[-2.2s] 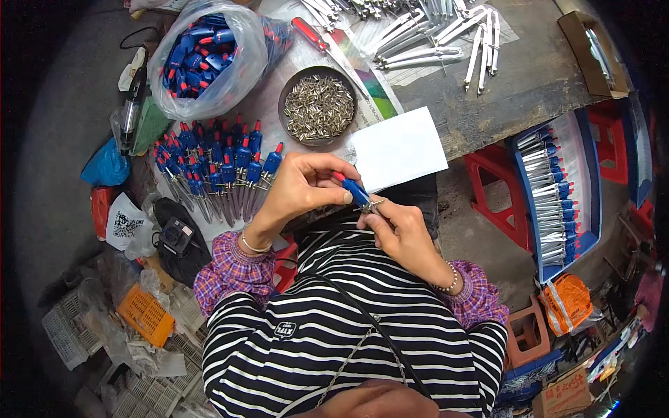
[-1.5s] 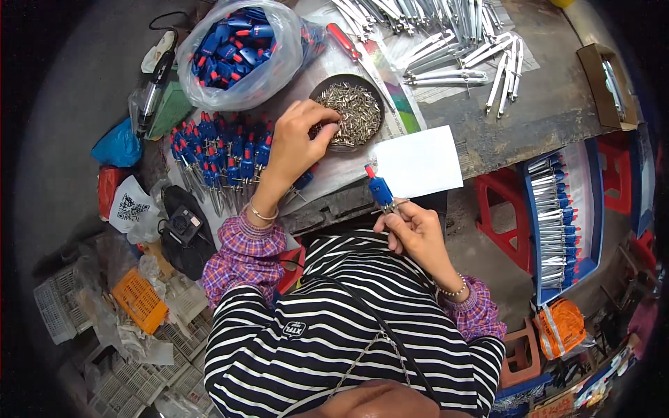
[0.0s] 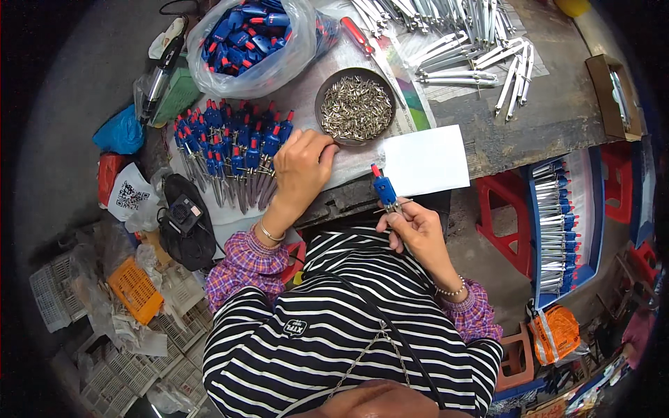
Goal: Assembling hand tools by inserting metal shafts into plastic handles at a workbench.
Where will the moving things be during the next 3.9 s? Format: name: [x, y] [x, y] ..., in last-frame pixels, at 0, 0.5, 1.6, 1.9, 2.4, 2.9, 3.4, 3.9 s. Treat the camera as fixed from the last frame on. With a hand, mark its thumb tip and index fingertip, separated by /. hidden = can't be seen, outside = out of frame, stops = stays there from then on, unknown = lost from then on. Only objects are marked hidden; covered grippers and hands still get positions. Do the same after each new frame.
metal drawing compass with blue head and red tip: [391, 203] [391, 207] [395, 204] [394, 205] [393, 206] [389, 211] [407, 202] [412, 197]
left hand: [333, 148]/[328, 144] [333, 153]/[329, 148] [374, 183]/[377, 175] [377, 191]/[380, 184] [377, 196]/[381, 177] [375, 205]/[382, 177] [389, 173]/[401, 147] [403, 163]/[422, 144]
right hand: [390, 217]/[381, 206] [389, 219]/[380, 215] [393, 215]/[383, 208] [391, 217]/[381, 206] [392, 218]/[383, 206] [389, 221]/[380, 217] [405, 211]/[393, 205] [411, 207]/[399, 202]

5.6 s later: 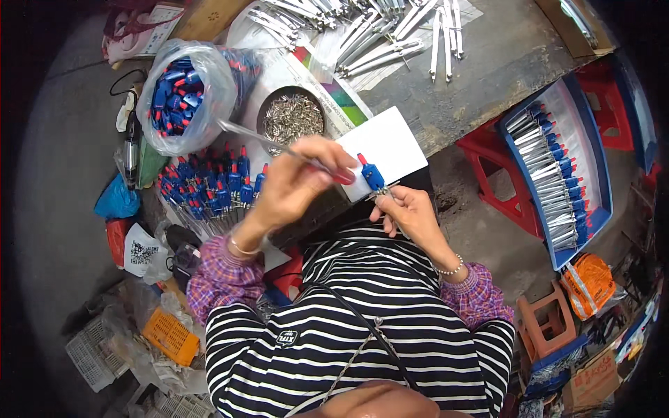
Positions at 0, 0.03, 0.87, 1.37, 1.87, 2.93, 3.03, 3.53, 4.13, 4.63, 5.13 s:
metal drawing compass with blue head and red tip: [379, 190] [379, 190] [383, 192] [381, 189] [383, 187] [373, 212] [376, 212] [383, 217] [388, 206] stops
red-handled screwdriver: [291, 153] [300, 164] [342, 178] [285, 184] [299, 76] [297, 67] [297, 67] [297, 67] [290, 62] [322, 123] [311, 137]
left hand: [329, 174]/[331, 162] [339, 184]/[341, 174] [368, 180]/[374, 173] [337, 183]/[335, 171] [273, 76]/[289, 69] [345, 204]/[364, 186] [348, 210]/[366, 191] [314, 103]/[327, 83] [279, 63]/[292, 55] [338, 129]/[347, 118] [339, 145]/[347, 133]
right hand: [379, 199]/[376, 209] [379, 199]/[376, 209] [377, 196]/[374, 208] [378, 196]/[373, 204] [381, 194]/[376, 202] [375, 218]/[365, 207] [374, 216]/[366, 205] [380, 209]/[374, 213] [381, 204]/[374, 201] [379, 198]/[373, 198] [378, 195]/[374, 197]

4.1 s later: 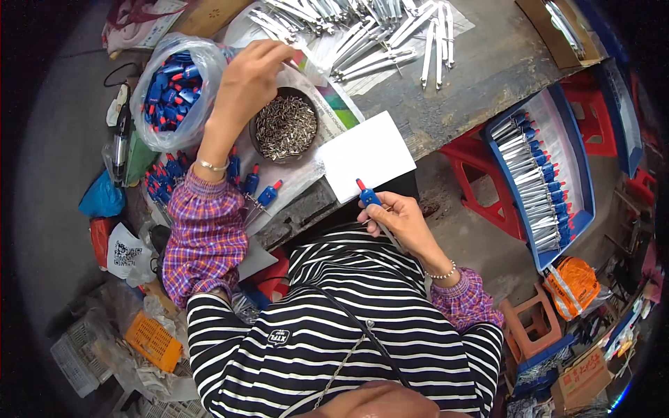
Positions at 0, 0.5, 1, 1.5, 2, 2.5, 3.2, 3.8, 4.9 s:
metal drawing compass with blue head and red tip: [376, 209] [376, 207] [375, 204] [375, 202] [377, 206] [375, 202] [376, 206] [354, 239] [359, 223]
red-handled screwdriver: [287, 64] [318, 124] [305, 138] [315, 236] [319, 200] [317, 96] [305, 70] stops
left hand: [276, 64]/[290, 57] [332, 131]/[342, 120] [331, 147]/[340, 135] [346, 217]/[354, 215] [360, 201]/[364, 192] [299, 95]/[316, 87] [291, 84]/[315, 73] [339, 246]/[353, 231] [309, 85]/[324, 83]
right hand: [369, 206]/[362, 204] [367, 201]/[361, 201] [366, 197]/[362, 200] [364, 198]/[360, 203] [364, 199]/[361, 202] [367, 196]/[363, 201] [371, 200]/[363, 203] [353, 240]/[349, 249] [354, 218]/[348, 225]

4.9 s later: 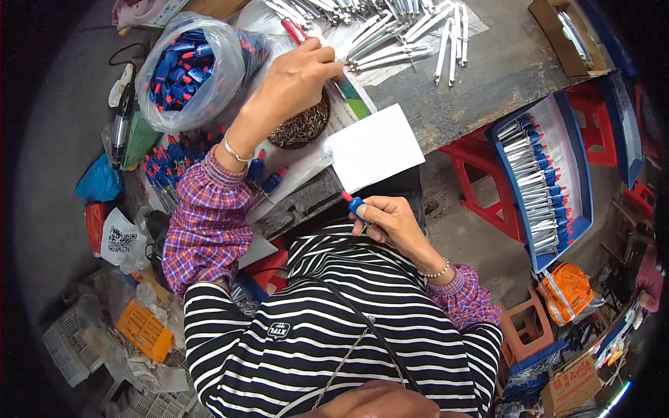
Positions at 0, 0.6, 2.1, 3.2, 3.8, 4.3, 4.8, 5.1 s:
metal drawing compass with blue head and red tip: [364, 214] [373, 211] [361, 218] [362, 230] [383, 195] [381, 194] [378, 192] [375, 200]
red-handled screwdriver: [320, 59] [297, 65] [297, 65] [297, 65] [297, 61] [295, 49] [307, 155] [357, 114]
left hand: [320, 73]/[335, 72] [312, 91]/[334, 82] [338, 220]/[351, 202] [343, 231]/[353, 212] [279, 54]/[298, 43] [271, 44]/[294, 29] [336, 167]/[345, 159] [345, 133]/[357, 117]
right hand: [359, 209]/[352, 216] [372, 198]/[363, 212] [358, 216]/[351, 211] [356, 218]/[353, 231] [378, 192]/[371, 192] [375, 191]/[370, 191] [373, 188]/[368, 195] [369, 197]/[366, 199]

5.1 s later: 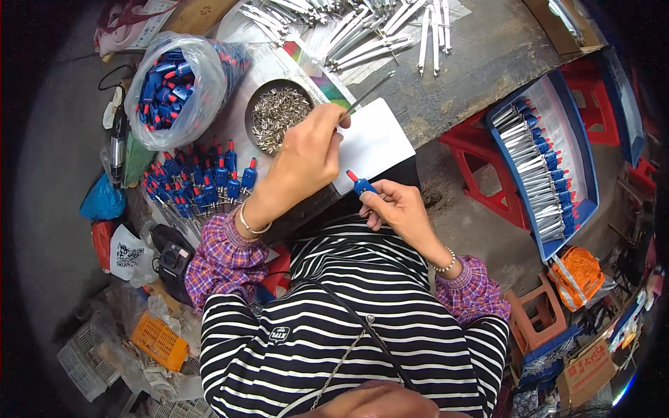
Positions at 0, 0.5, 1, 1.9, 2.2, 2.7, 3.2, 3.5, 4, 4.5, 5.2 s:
metal drawing compass with blue head and red tip: [371, 199] [374, 197] [372, 197] [371, 201] [371, 196] [369, 198] [373, 208] [372, 207] [373, 204] [373, 205] [357, 207]
red-handled screwdriver: [344, 114] [347, 122] [319, 157] [316, 200] [293, 206] [303, 171] [293, 79] [290, 53] [289, 54] [289, 58] [282, 59]
left hand: [333, 134]/[343, 117] [336, 141]/[347, 126] [345, 172]/[348, 165] [349, 193]/[355, 188] [347, 200]/[352, 193] [325, 156]/[331, 146] [276, 70]/[296, 62] [269, 49]/[291, 44] [267, 55]/[283, 48] [271, 55]/[288, 49] [331, 203]/[353, 180]
right hand: [364, 196]/[362, 198] [366, 193]/[363, 190] [361, 190]/[361, 194] [359, 191]/[355, 196] [360, 190]/[357, 196] [358, 201]/[361, 195] [359, 209]/[362, 197] [362, 212]/[363, 207] [362, 208]/[360, 204] [363, 207]/[361, 204] [354, 197]/[346, 193]

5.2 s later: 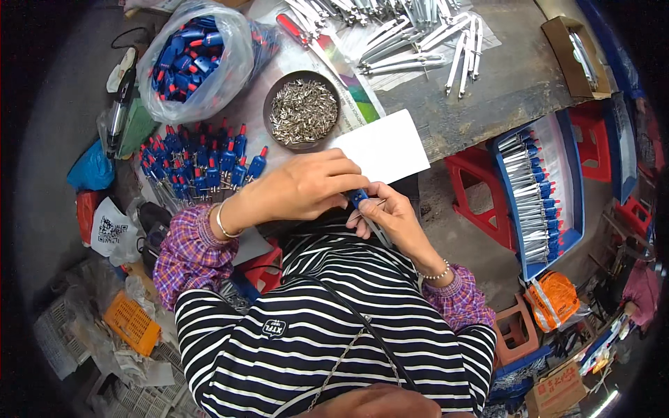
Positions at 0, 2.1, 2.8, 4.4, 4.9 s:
metal drawing compass with blue head and red tip: [365, 210] [354, 219] [356, 214] stops
left hand: [340, 203]/[367, 184] [335, 220]/[348, 201] [337, 212]/[349, 196] [335, 208]/[345, 196] [340, 195]/[350, 182]
right hand: [362, 200]/[353, 195] [355, 222]/[346, 223] [356, 221]/[350, 215] [353, 221]/[348, 213] [354, 212]/[347, 211]

